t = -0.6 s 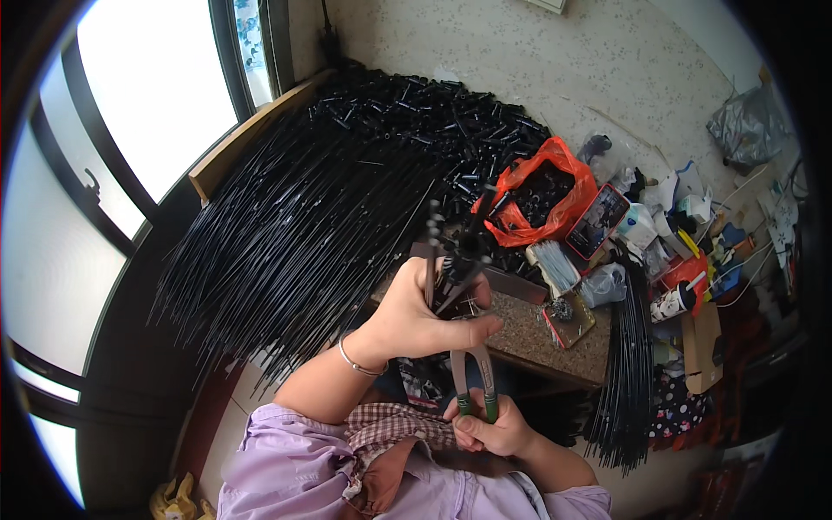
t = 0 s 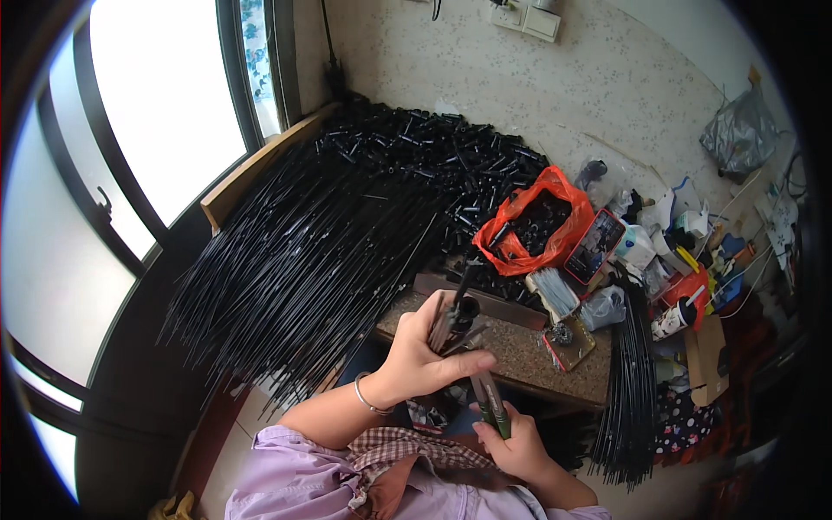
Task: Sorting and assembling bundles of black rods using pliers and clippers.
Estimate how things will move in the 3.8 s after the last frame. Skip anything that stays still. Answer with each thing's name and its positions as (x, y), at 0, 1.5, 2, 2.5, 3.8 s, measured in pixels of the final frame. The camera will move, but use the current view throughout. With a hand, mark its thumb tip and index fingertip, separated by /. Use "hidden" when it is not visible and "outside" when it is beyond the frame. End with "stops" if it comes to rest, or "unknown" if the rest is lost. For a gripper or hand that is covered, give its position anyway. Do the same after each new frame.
black umbrella rib assembly: (455, 321) (435, 315) (457, 318) (451, 317) (454, 330)
green-handled pincer pliers: (486, 391) (503, 362) (511, 379) (508, 372) (565, 319)
left hand: (486, 358)/(471, 326) (474, 339)/(468, 317) (496, 379)/(481, 325) (488, 382)/(478, 318) (497, 364)/(488, 325)
right hand: (482, 424)/(486, 403) (512, 391)/(528, 363) (514, 409)/(521, 384) (511, 396)/(529, 374) (566, 341)/(573, 335)

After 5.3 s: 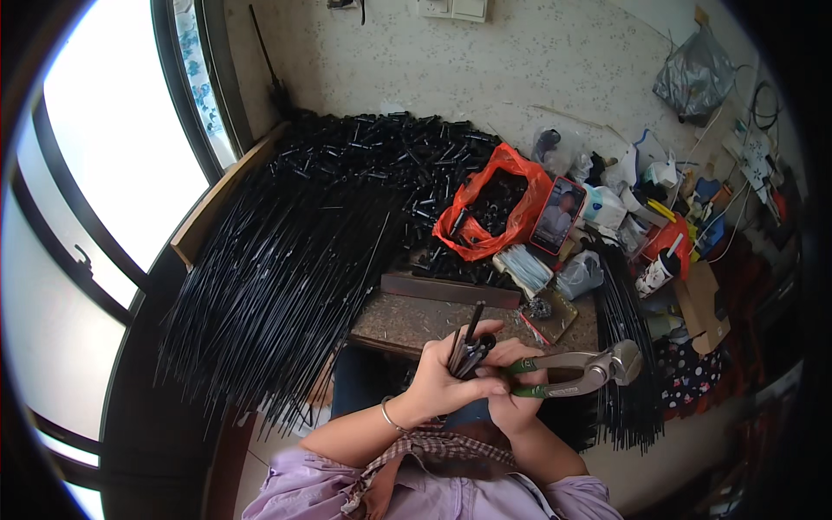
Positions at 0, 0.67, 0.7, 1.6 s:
black umbrella rib assembly: (469, 351) (412, 325) (412, 326) (405, 329)
green-handled pincer pliers: (578, 372) (464, 393) (466, 392) (476, 383)
left hand: (507, 384)/(493, 318) (458, 362)/(444, 331) (460, 362)/(445, 332) (460, 363)/(434, 338)
right hand: (478, 368)/(502, 351) (480, 423)/(458, 397) (485, 424)/(460, 399) (472, 421)/(468, 381)

